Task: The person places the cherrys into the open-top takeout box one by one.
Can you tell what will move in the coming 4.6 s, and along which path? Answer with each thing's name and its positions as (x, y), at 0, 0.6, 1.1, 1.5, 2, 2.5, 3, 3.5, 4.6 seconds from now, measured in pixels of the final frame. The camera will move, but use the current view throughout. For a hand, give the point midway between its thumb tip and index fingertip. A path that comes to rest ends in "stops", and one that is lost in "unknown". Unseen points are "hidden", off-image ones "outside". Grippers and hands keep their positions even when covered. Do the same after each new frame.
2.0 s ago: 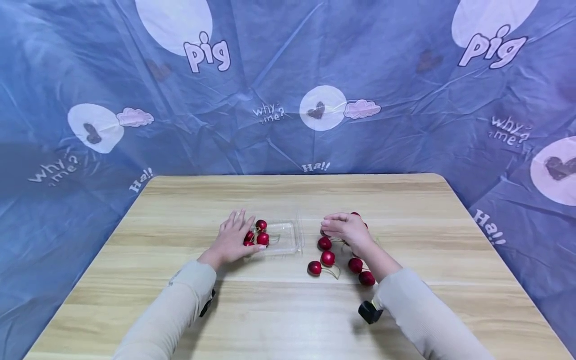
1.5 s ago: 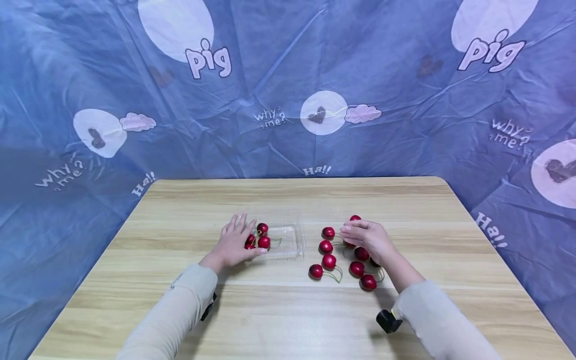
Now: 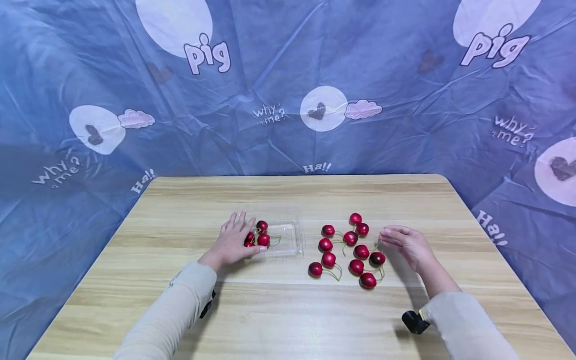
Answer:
pair of red cherries: (369, 255) (369, 255) (369, 255) (369, 254) (368, 252) (369, 251) (371, 250) (366, 246) (339, 236)
right hand: (392, 232) (395, 236) (388, 238) (386, 240) (387, 239) (390, 237) (393, 236) (387, 232) (364, 224)

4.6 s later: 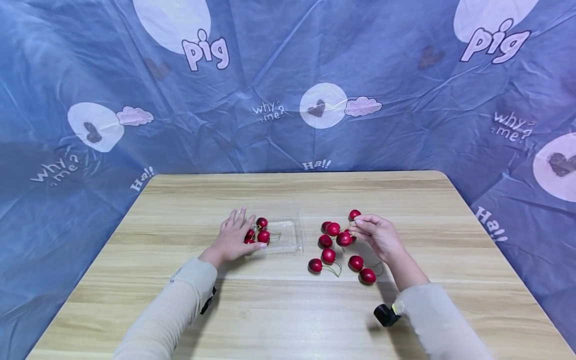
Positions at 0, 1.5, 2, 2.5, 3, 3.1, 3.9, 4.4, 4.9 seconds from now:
pair of red cherries: (338, 234) (296, 226) (288, 227) (281, 228) (275, 228) (274, 229) (270, 231) stops
right hand: (363, 221) (320, 218) (309, 219) (298, 218) (290, 219) (289, 219) (285, 222) (287, 227) (291, 225)

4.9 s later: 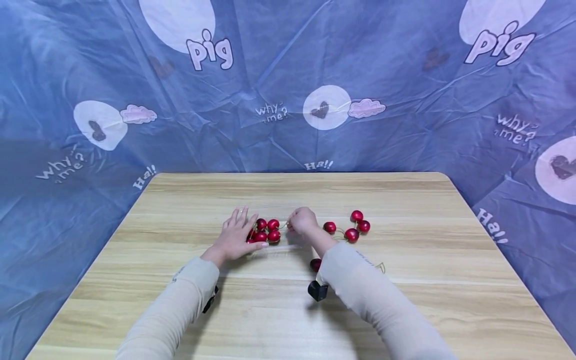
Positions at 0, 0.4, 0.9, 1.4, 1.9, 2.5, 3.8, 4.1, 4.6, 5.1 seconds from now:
right hand: (294, 225) (297, 221) (304, 221) (317, 225) (330, 229) (350, 231) (385, 245) (393, 250) (399, 255) (396, 261)

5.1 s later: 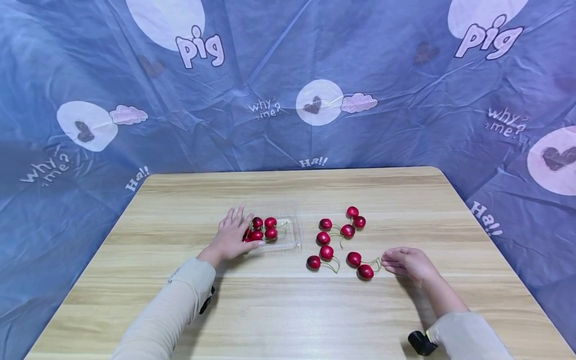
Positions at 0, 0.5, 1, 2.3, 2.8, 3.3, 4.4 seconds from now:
pair of red cherries: (359, 266) (359, 266) (359, 266) (350, 249) (337, 237) (322, 228) (291, 223)
right hand: (392, 256) (385, 261) (383, 260) (375, 243) (362, 229) (348, 222) (315, 217)

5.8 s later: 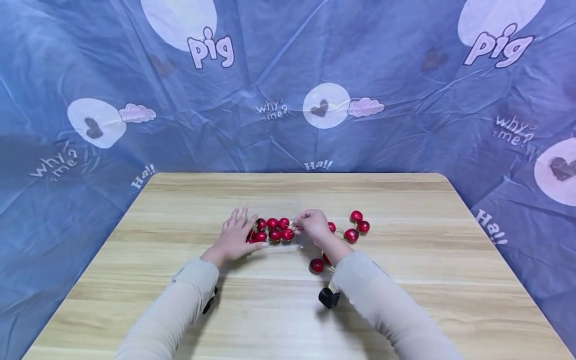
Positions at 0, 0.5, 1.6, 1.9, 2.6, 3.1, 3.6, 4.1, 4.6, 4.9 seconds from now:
right hand: (300, 223) (300, 225) (312, 224) (319, 226) (340, 240) (351, 251) (359, 261) (354, 265) (348, 266) (347, 267)

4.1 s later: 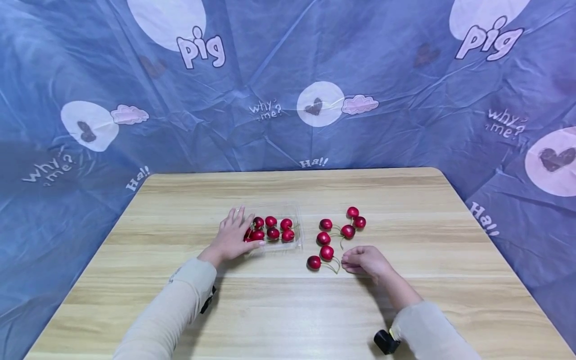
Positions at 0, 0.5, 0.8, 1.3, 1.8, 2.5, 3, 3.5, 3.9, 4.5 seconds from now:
pair of red cherries: (320, 258) (320, 258) (319, 257) (321, 256) (318, 253) (312, 239) (305, 223) (292, 221) (284, 222) (277, 231)
right hand: (350, 261) (344, 262) (343, 263) (345, 262) (342, 258) (335, 242) (327, 225) (314, 222) (306, 222) (297, 222)

